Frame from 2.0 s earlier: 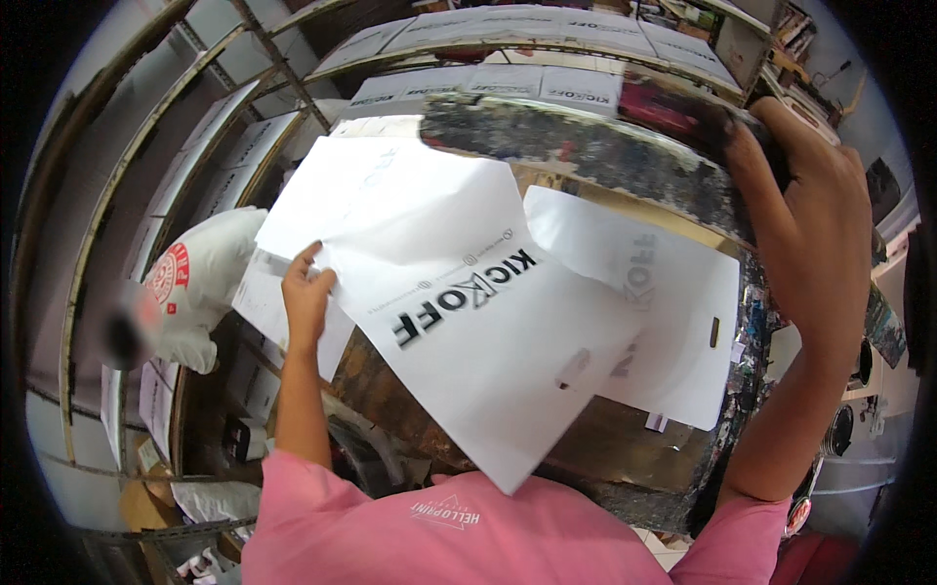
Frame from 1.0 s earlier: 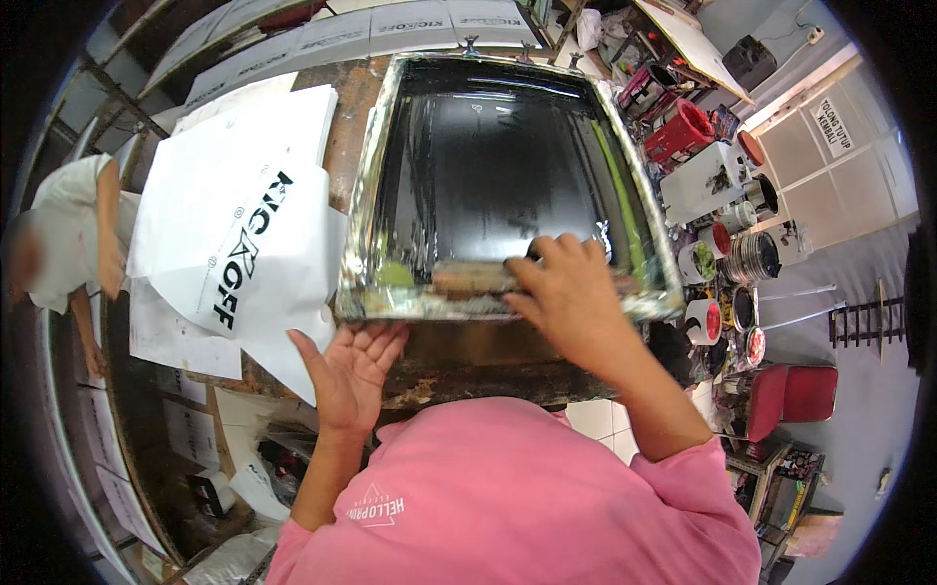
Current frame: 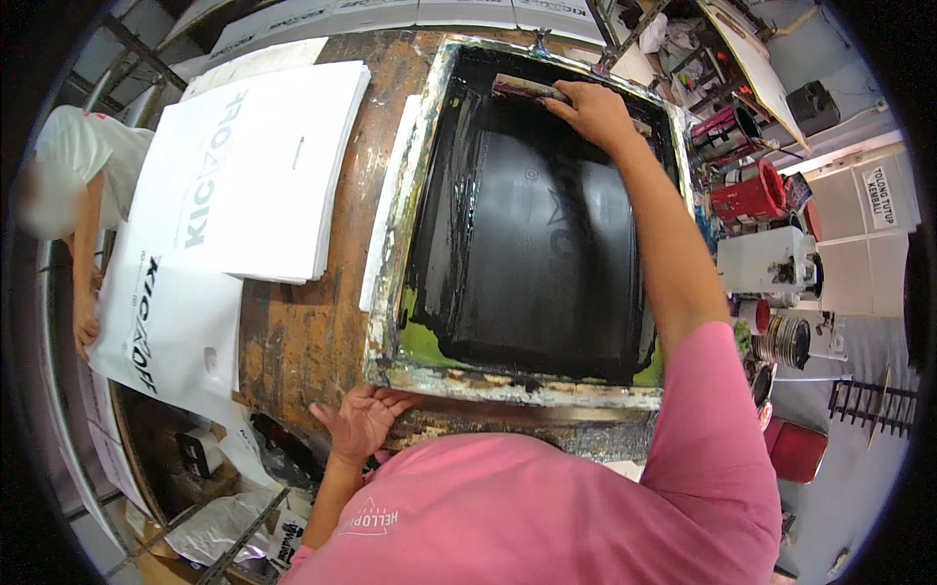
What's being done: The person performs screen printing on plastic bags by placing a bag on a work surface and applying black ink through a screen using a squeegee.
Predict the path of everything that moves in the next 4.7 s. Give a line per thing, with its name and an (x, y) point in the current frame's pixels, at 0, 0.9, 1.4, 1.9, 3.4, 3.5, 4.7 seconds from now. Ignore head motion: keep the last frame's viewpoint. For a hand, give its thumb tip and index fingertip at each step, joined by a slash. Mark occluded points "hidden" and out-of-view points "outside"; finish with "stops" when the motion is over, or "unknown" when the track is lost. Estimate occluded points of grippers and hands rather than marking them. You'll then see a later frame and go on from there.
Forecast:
ink-stained screen printing frame: (534, 227) (622, 263) (560, 44) (539, 14) (667, 215) (665, 224) (560, 234)
wooden-handled squeegee: (568, 105) (675, 248) (782, 49) (741, 9) hidden hidden (545, 365)
white KICKOFF plastic bag: (559, 262) (559, 262) (534, 235) (480, 231) (212, 358) stops
left hand: (300, 409)/(377, 384) (260, 436)/(366, 272) (478, 351)/(418, 282) (307, 272)/(284, 228) (749, 538)/(754, 527) (747, 542)/(753, 530) (316, 362)/(393, 348)
right hand: (544, 104)/(558, 95) (677, 292)/(723, 263) (827, 104)/(816, 83) (822, 73)/(810, 38) (825, 100)/(783, 136) (819, 99)/(776, 136) (520, 377)/(531, 350)

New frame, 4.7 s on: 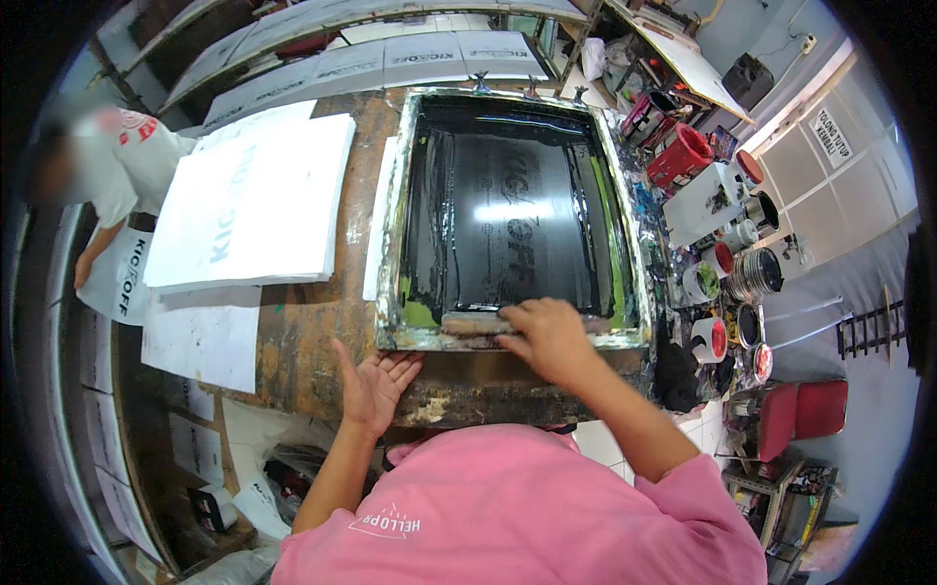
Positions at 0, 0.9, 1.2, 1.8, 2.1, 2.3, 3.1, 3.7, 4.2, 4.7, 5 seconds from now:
ink-stained screen printing frame: (512, 212) (500, 211) (504, 214) (528, 185) (545, 136) (520, 95) (496, 103) (496, 117) (508, 211) (499, 208) (496, 208)
wooden-handled squeegee: (524, 323) (509, 129) (518, 214) (547, 169) (540, 89) (517, 61) (553, 58) (559, 83) (526, 322) (515, 173) (509, 117)
white KICKOFF plastic bag: (476, 270) (476, 270) (476, 270) (476, 270) (502, 231) (501, 226) (382, 228) (261, 219) (153, 195) stops
left hand: (328, 342)/(394, 339) (322, 383)/(381, 366) (325, 373)/(388, 351) (297, 307)/(375, 239) (450, 325)/(401, 279) (451, 319)/(400, 277) (260, 251)/(247, 231) (234, 228)/(228, 204) (338, 337)/(400, 341) (336, 374)/(402, 367) (337, 383)/(401, 358)
right hand: (505, 337)/(510, 312) (486, 131)/(498, 124) (497, 223)/(509, 206) (545, 183)/(576, 163) (554, 76)/(587, 97) (536, 36)/(587, 80) (555, 60)/(591, 54) (577, 95)/(607, 33) (504, 341)/(509, 315) (495, 186)/(499, 168) (489, 125)/(499, 119)

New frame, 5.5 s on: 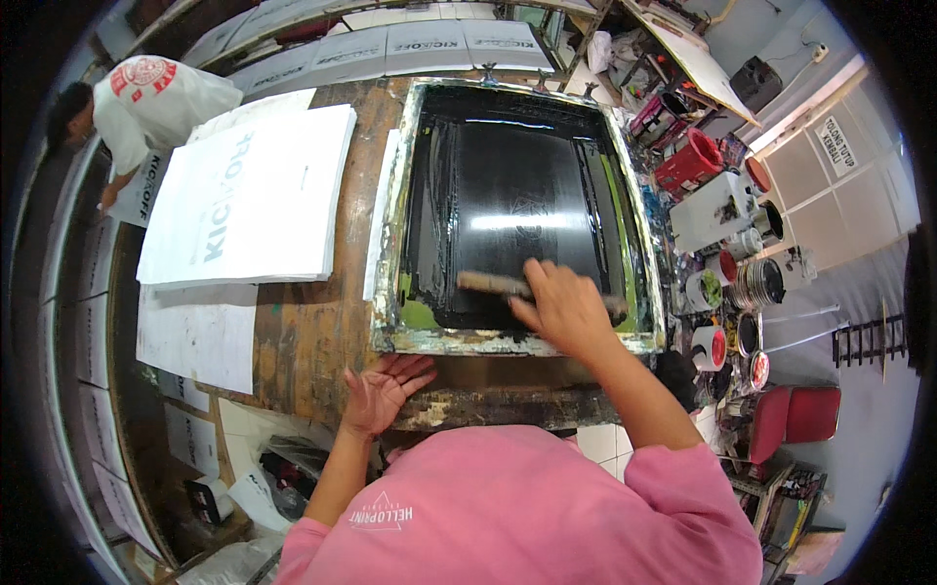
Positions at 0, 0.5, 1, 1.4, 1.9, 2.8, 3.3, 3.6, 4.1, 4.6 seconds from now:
ink-stained screen printing frame: (515, 212) (543, 162) (538, 52) (557, 47) (494, 55) (509, 213) (508, 211) (516, 209) (535, 194) (537, 86)
wooden-handled squeegee: (539, 292) (579, 123) (583, 83) (584, 51) (585, 14) (524, 258) (517, 112) (528, 176) (563, 212) (583, 42)
white KICKOFF plastic bag: (507, 244) (507, 244) (515, 210) (471, 208) (256, 246) (267, 206) stops
white KICKOFF plastic bag: hidden hidden hidden (650, 208) (650, 208) (650, 208) (650, 208) (650, 208) (650, 208) (510, 216)
left hand: (338, 372)/(403, 350) (430, 324)/(413, 248) (463, 284)/(420, 236) (317, 255)/(293, 221) (157, 250)/(139, 234) (335, 361)/(392, 363) (320, 384)/(384, 366) (324, 376)/(388, 356) (258, 350)/(363, 278) (463, 327)/(412, 275)
right hand: (516, 295)/(534, 269) (592, 141)/(621, 121) outside/(635, 38) outside/(611, 17) (616, 22)/(629, 1) (506, 277)/(512, 252) (494, 116)/(505, 112) (502, 182)/(518, 171) (558, 236)/(587, 209) (623, 40)/(639, 68)

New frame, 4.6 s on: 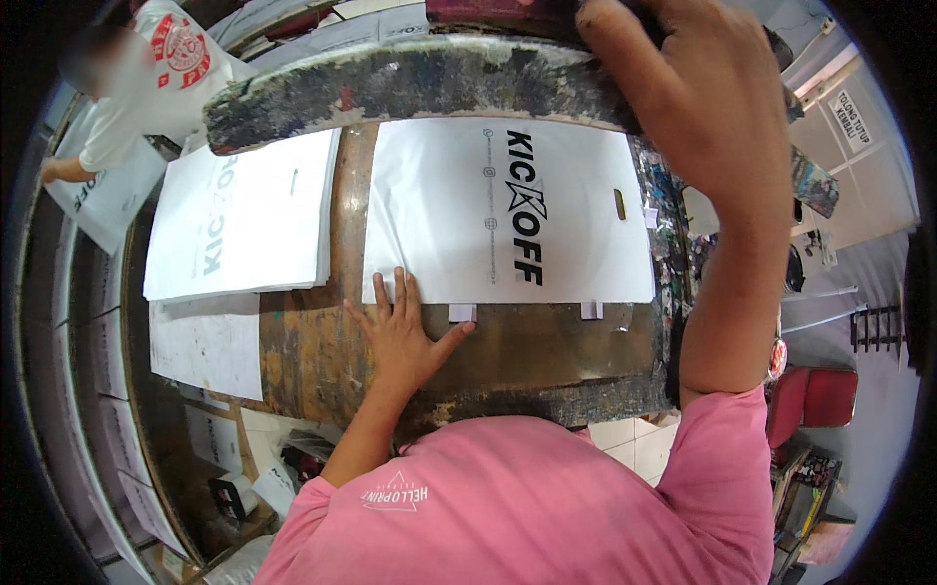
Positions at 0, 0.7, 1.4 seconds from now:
ink-stained screen printing frame: (498, 76) (500, 37) (546, 189)
wooden-handled squeegee: (549, 15) (557, 91) (560, 159)
white KICKOFF plastic bag: (505, 209) (377, 243) (244, 265)
left hand: (465, 325)/(410, 274) (231, 284)/(216, 248) (272, 360)/(340, 243)
right hand: (598, 7)/(626, 40) outside/(634, 12) (564, 189)/(590, 107)

